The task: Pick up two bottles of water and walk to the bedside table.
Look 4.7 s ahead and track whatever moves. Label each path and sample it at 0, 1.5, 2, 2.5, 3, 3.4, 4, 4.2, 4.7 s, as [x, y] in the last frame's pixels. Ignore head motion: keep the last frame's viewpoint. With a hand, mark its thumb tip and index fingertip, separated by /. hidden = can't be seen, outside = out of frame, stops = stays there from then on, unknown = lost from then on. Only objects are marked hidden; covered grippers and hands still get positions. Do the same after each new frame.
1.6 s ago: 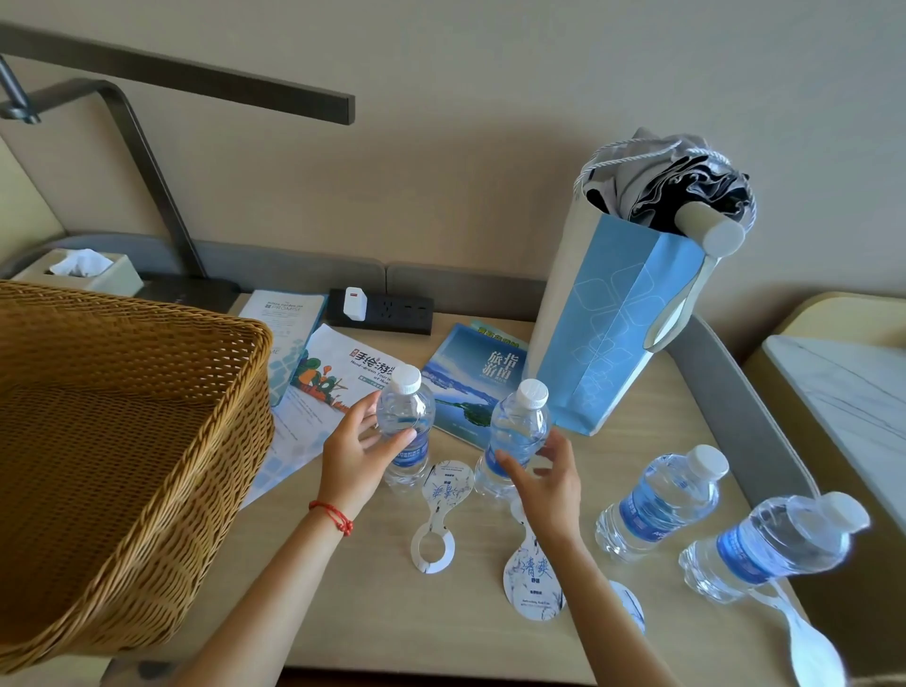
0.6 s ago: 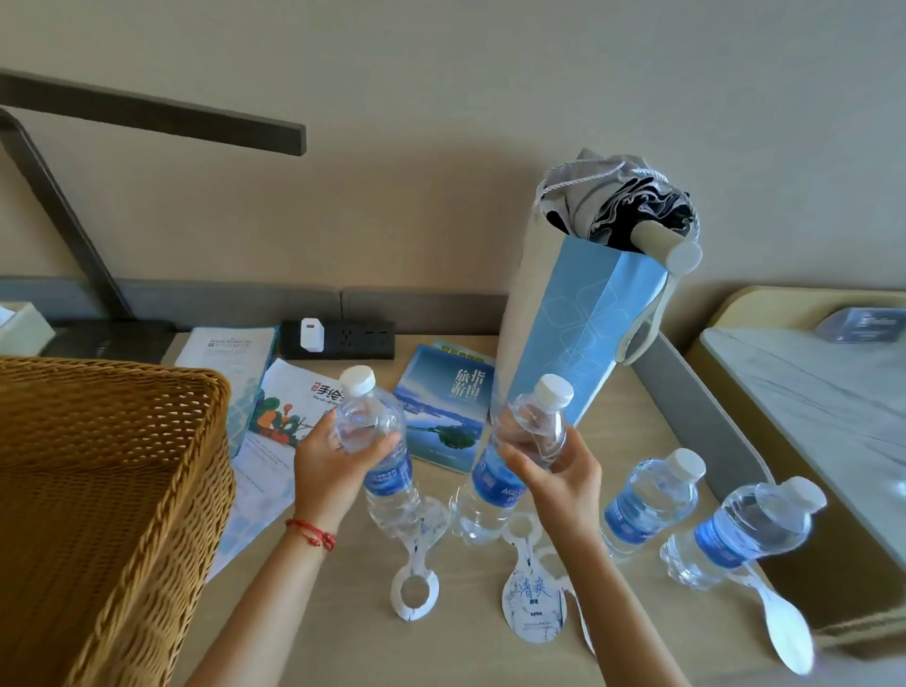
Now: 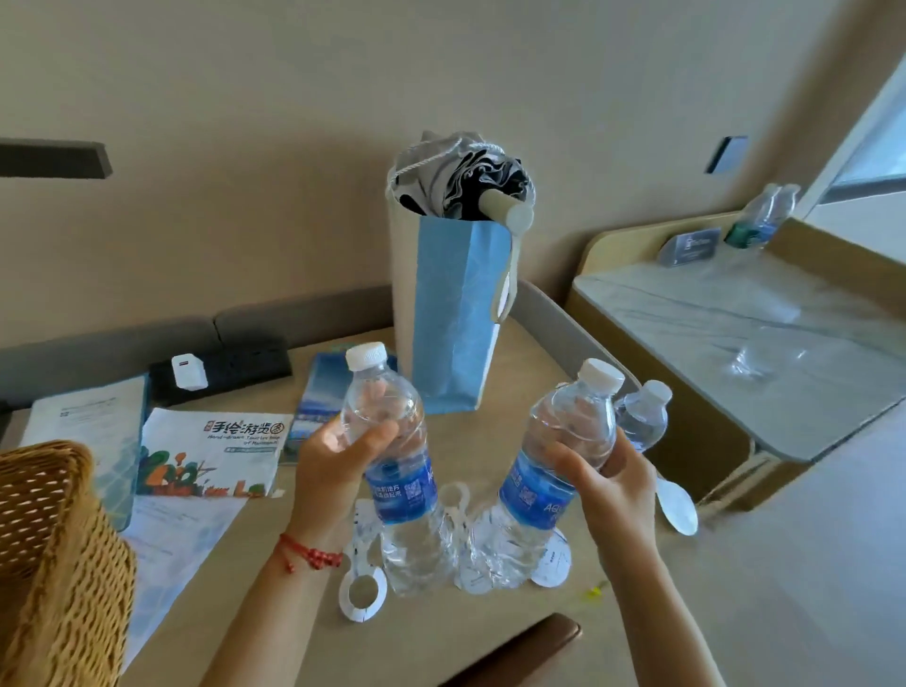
clear water bottle with blue label: [395, 475] outside outside outside outside outside outside outside outside
clear water bottle with blue label: [548, 476] outside outside outside outside outside outside outside outside
left hand: [395, 428]/[394, 412] outside outside outside outside outside outside outside outside
right hand: [548, 457]/[553, 421] outside outside outside outside outside outside outside outside

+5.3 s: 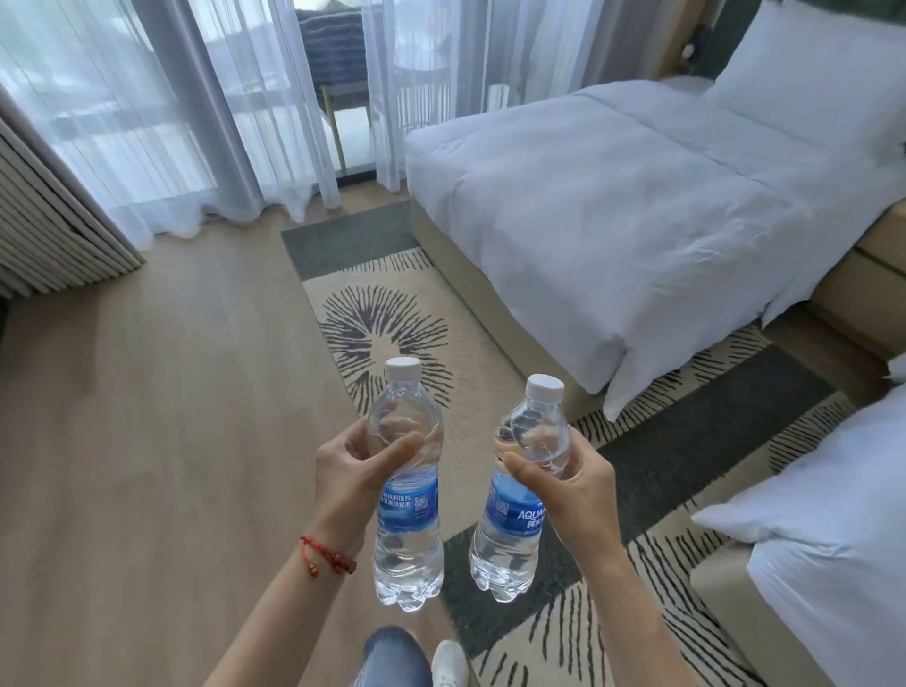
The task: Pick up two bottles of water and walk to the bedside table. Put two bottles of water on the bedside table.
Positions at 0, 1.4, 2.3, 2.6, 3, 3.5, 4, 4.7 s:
clear water bottle with blue label: [406, 489] [770, 333] outside outside outside outside outside outside
clear water bottle with blue label: [520, 492] [889, 372] outside outside outside outside outside outside
left hand: [421, 442]/[414, 417] [818, 311]/[805, 307] outside outside outside outside outside outside
right hand: [505, 466]/[522, 432] [905, 348]/outside outside outside outside outside outside outside

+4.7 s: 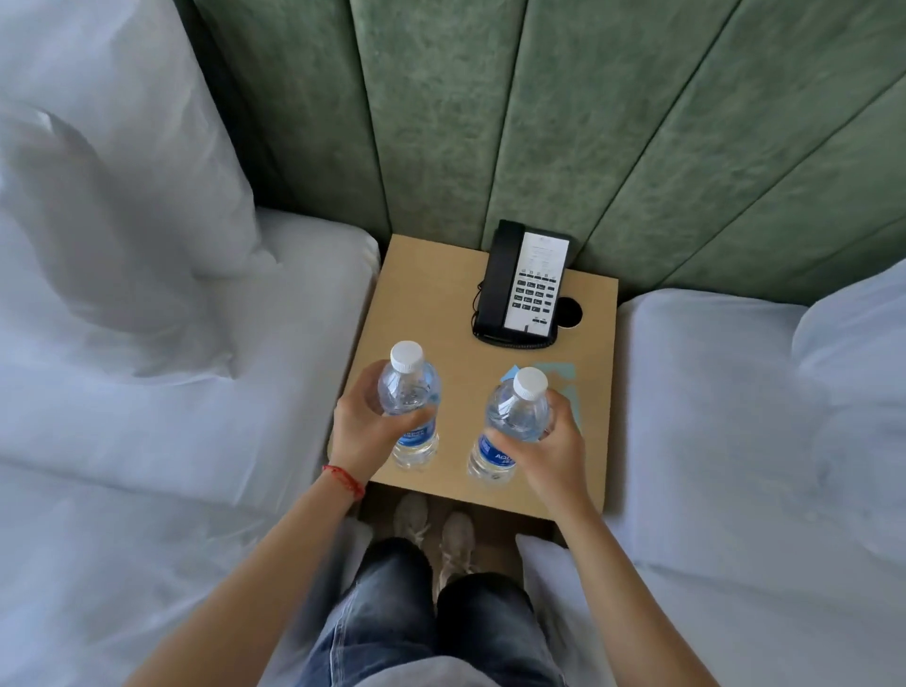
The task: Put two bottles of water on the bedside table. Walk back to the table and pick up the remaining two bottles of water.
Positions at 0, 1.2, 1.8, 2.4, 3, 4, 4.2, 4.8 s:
clear water bottle with blue label: [411, 407] [403, 364] [399, 379] [402, 386] [402, 386] [402, 386] [402, 386] hidden
clear water bottle with blue label: [510, 425] [494, 379] [492, 394] [485, 395] [485, 395] [485, 395] hidden hidden
left hand: [430, 410]/[403, 365] [422, 384]/[396, 346] [411, 405]/[392, 359] [410, 388]/[386, 356] [360, 379]/[342, 344] outside outside outside
right hand: [484, 430]/[523, 388] [470, 389]/[507, 365] [466, 406]/[506, 379] [478, 394]/[513, 372] [448, 368]/[466, 333] [203, 614]/[168, 569] outside outside

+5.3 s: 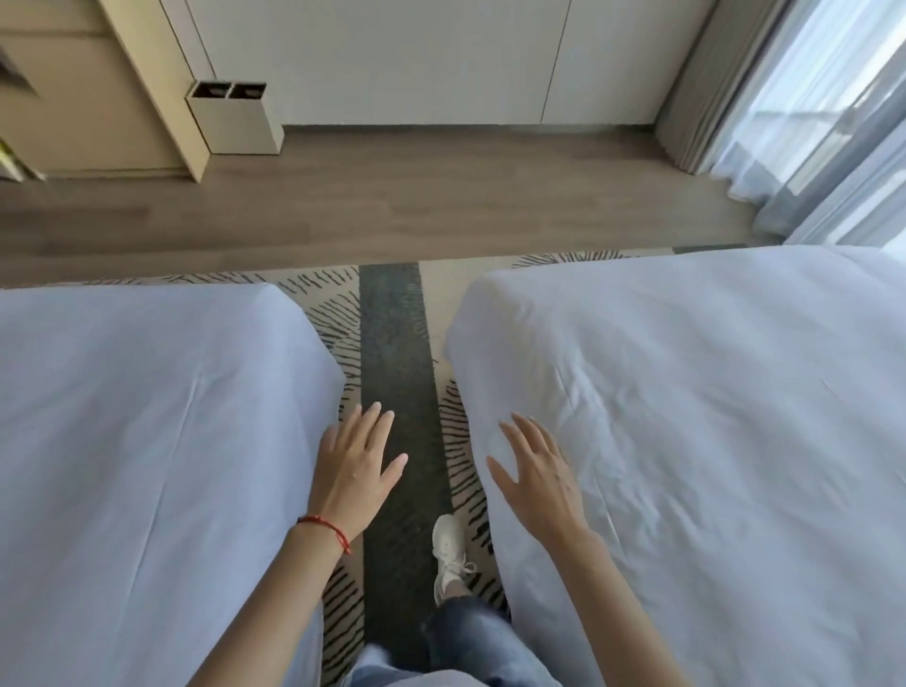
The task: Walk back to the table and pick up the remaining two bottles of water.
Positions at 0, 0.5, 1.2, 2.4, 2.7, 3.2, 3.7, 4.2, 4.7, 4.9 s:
left hand: [399, 465]/[385, 424] [412, 281]/[393, 259] [388, 131]/[377, 117] [307, 43]/[288, 36] [277, 40]/[258, 36] [202, 22]/[182, 19] [128, 25]/[106, 30] outside/[29, 31] outside outside
right hand: [487, 454]/[500, 420] [478, 262]/[485, 244] [452, 134]/[463, 124] [349, 38]/[348, 34] [316, 35]/[314, 32] [240, 9]/[237, 7] [155, 12]/[146, 10] [73, 12]/[63, 14] outside outside

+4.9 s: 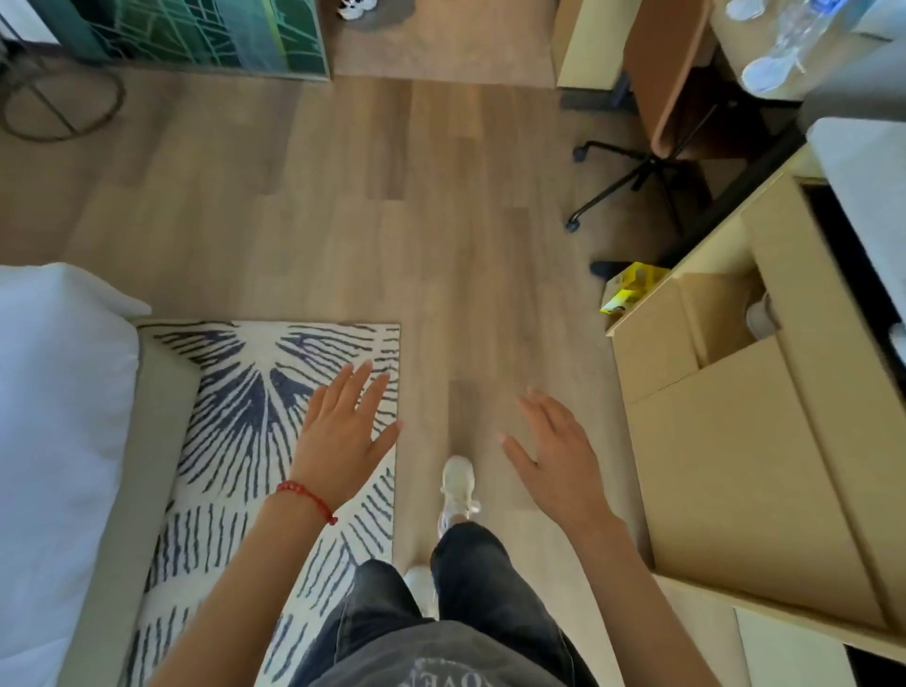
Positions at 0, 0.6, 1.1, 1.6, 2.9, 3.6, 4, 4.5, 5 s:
clear water bottle with blue label: [807, 21] [807, 21] [807, 21] [807, 21] [807, 21] [807, 21] [807, 21] [807, 21] [833, 7]
left hand: [409, 418]/[382, 370] [432, 167]/[412, 146] outside/[418, 26] outside outside outside outside outside outside
right hand: [502, 432]/[518, 396] [512, 166]/[521, 153] [498, 48]/[513, 42] outside outside outside outside outside outside

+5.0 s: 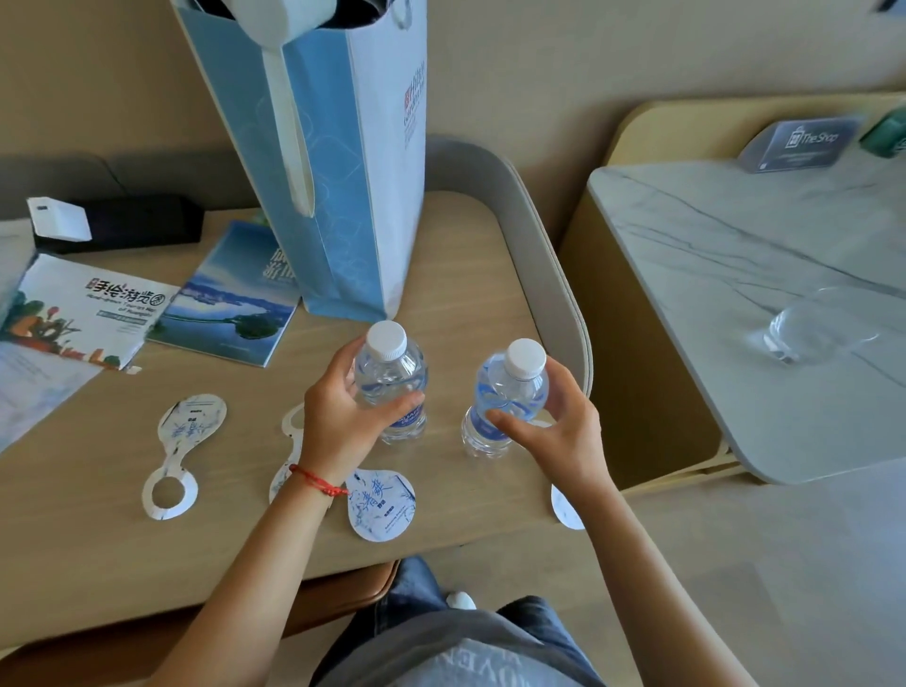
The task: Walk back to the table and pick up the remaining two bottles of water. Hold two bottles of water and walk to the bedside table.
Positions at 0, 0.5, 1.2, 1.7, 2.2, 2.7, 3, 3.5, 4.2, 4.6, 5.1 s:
clear water bottle with blue label: [392, 384] [380, 385] [500, 429] [707, 602] outside outside outside outside outside outside outside
clear water bottle with blue label: [504, 399] [514, 400] [689, 532] outside outside outside outside outside outside outside outside
left hand: [420, 394]/[382, 337] [393, 365]/[377, 338] [536, 402]/[533, 384] outside/[888, 652] outside outside outside outside outside outside outside
right hand: [486, 412]/[521, 350] [506, 394]/[530, 351] [748, 513]/[750, 481] outside outside outside outside outside outside outside outside

